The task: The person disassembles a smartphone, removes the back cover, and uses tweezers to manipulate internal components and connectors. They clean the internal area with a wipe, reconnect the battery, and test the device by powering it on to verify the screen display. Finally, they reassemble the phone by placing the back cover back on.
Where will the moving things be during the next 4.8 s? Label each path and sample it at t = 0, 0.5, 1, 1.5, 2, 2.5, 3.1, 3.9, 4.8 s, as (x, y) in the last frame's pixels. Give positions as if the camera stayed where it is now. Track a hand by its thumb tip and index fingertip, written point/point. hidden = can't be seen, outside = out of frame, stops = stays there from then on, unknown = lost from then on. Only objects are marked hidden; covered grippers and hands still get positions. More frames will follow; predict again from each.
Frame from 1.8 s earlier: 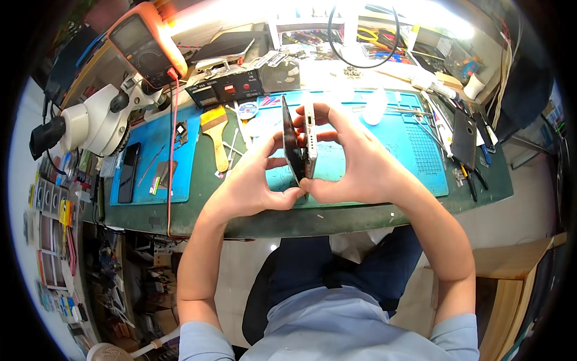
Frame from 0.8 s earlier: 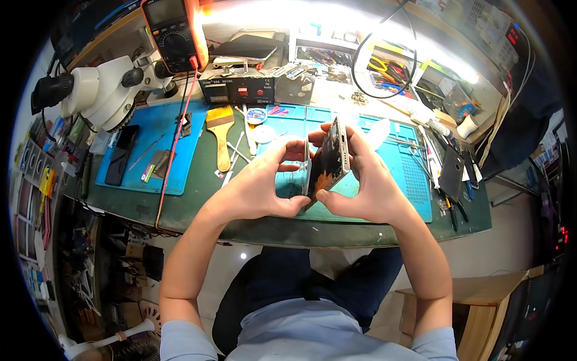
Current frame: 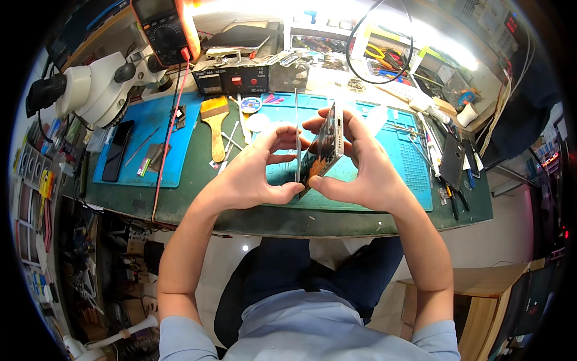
smartphone body with exposed internals: (323, 147) (333, 148) (340, 147) (357, 186) (344, 203) (323, 193) (340, 186) (346, 211) (357, 213)
phone back cover: (298, 143) (300, 144) (310, 142) (350, 151) (363, 184) (313, 233) (280, 201) (296, 223) (293, 235)
left hand: (301, 189)/(301, 132) (302, 188)/(297, 124) (290, 183)/(295, 123) (311, 186)/(325, 124) (318, 190)/(353, 150) (285, 223)/(308, 224) (244, 202)/(268, 190) (303, 203)/(304, 190) (303, 212)/(307, 198)
right hand: (313, 182)/(319, 114) (318, 183)/(330, 112) (313, 182)/(329, 109) (337, 193)/(362, 139) (353, 207)/(370, 162) (351, 194)/(348, 178) (357, 220)/(349, 185) (351, 222)/(344, 197) (364, 217)/(354, 199)

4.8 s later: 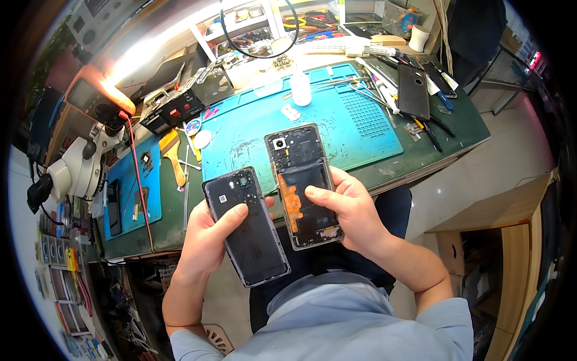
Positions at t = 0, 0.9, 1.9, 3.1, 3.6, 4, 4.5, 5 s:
smartphone body with exposed internals: (304, 187) (307, 190) (277, 158) stops
phone back cover: (246, 227) (243, 243) (221, 235) (231, 245) (251, 235) (209, 192) (206, 121) (188, 111)
left hand: (243, 205)/(252, 189) (243, 223)/(252, 209) (228, 225)/(231, 200) (241, 235)/(240, 210) (258, 221)/(254, 197) (216, 173)/(218, 160) (193, 133)/(199, 120) (186, 111)/(186, 101)
right hand: (309, 188)/(297, 174) (311, 187)/(299, 180) (283, 154)/(280, 131) (458, 133)/(449, 115) (477, 211)/(475, 205) (407, 210)/(405, 205) (402, 193)/(403, 187) (388, 241)/(378, 226)

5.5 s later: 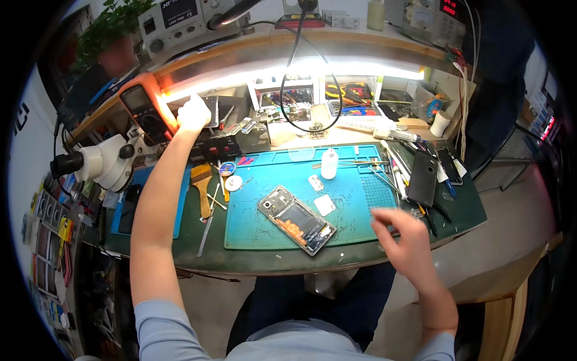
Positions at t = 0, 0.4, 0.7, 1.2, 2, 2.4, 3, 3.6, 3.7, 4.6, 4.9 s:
small white plastic bottle: (329, 163) (335, 150) (344, 128) hidden hidden hidden hidden hidden hidden hidden hidden
thin pinkish-white pry card: (325, 205) (325, 205) (325, 205) (325, 205) (354, 171) stops
small clear plastic tray: (301, 154) (301, 154) (301, 154) (301, 154) (301, 154) (275, 160) stops
black phone case: (422, 179) (422, 179) (422, 179) (422, 179) (422, 179) (422, 179) (421, 177) (451, 178) (445, 170) stops
left hand: (194, 108)/(190, 102) (208, 119)/(205, 101) (274, 230)/(288, 183) (293, 238)/(305, 192) (285, 233)/(300, 187) (278, 232)/(277, 192) (288, 234)/(289, 196) (261, 214)/(274, 199) (254, 212)/(271, 198) (273, 230)/(281, 207) (271, 226)/(277, 202)
right hand: (370, 228)/(370, 212) (328, 156)/(338, 139) (341, 126)/(354, 105) (344, 128)/(356, 109) (350, 159)/(352, 154) (286, 173)/(283, 167) (434, 180)/(441, 171) (462, 174)/(464, 172) (456, 162)/(457, 162) (309, 107)/(302, 100) (303, 110)/(289, 96)

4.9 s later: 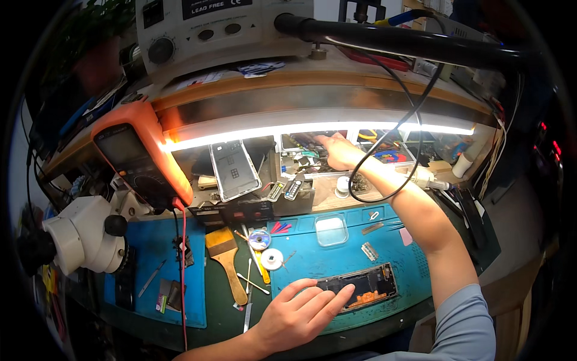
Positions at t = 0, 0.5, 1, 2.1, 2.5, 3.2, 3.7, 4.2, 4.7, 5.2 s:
precision screwdriver: hidden hidden hidden (445, 250) (429, 250) (362, 257) (356, 266) (356, 258) (356, 257) (354, 262)
left hand: (335, 307)/(350, 287) (330, 306)/(348, 286) (279, 256)/(281, 229) (293, 288)/(294, 242) (317, 316)/(327, 259) (283, 262)/(289, 250) (293, 256)/(298, 241) (326, 249)/(323, 246) (336, 260)/(341, 232) (341, 271)/(344, 243)
right hand: (335, 154)/(316, 136) (314, 143)/(320, 138) (312, 134)/(323, 140) (437, 244)/(438, 230) (424, 251)/(433, 217) (357, 261)/(351, 238) (349, 276)/(342, 255) (353, 263)/(345, 238) stops

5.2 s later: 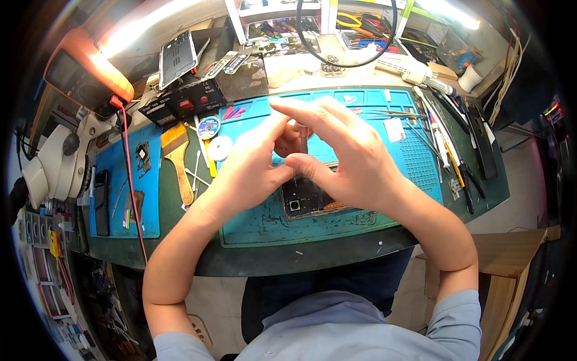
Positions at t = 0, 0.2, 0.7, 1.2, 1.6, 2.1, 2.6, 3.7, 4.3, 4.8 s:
precision screwdriver: (304, 143) (307, 137) (324, 124) (324, 141) (319, 145) (311, 145) (314, 141) (317, 137) (323, 159) (320, 166)
left hand: (301, 164)/(304, 126) (312, 164)/(307, 127) (301, 167)/(297, 155) (301, 173)/(297, 164) (298, 172)/(297, 162) (285, 118)/(287, 106) (290, 143)/(301, 118) (309, 176)/(303, 153) (309, 178)/(301, 168) (300, 174)/(298, 167)
right hand: (313, 146)/(279, 101) (310, 148)/(284, 96) (321, 130)/(311, 75) (323, 148)/(306, 101) (313, 155)/(292, 115) (315, 152)/(289, 108) (312, 152)/(291, 103) (317, 148)/(294, 96) (326, 168)/(295, 121) (327, 176)/(292, 140)

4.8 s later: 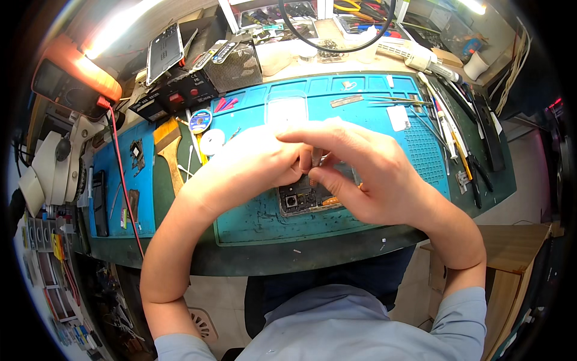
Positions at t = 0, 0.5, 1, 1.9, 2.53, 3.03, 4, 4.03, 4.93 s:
precision screwdriver: (316, 159) (320, 154) (314, 184) (311, 170) (315, 164) (328, 155) hidden hidden (317, 188)
left hand: (297, 167)/(295, 159) (278, 115)/(280, 103) (280, 112)/(282, 102) (316, 191)/(300, 172) (320, 196)/(309, 169) (312, 197)/(306, 172) (311, 210)/(327, 150) (313, 212)/(328, 147) (313, 206)/(324, 139)
right hand: (325, 169)/(284, 132) (328, 166)/(284, 125) (314, 186)/(282, 156) (324, 169)/(277, 133) (328, 169)/(279, 129) (324, 166)/(289, 113) (310, 208)/(281, 175) (310, 207)/(282, 172) (319, 193)/(278, 161)

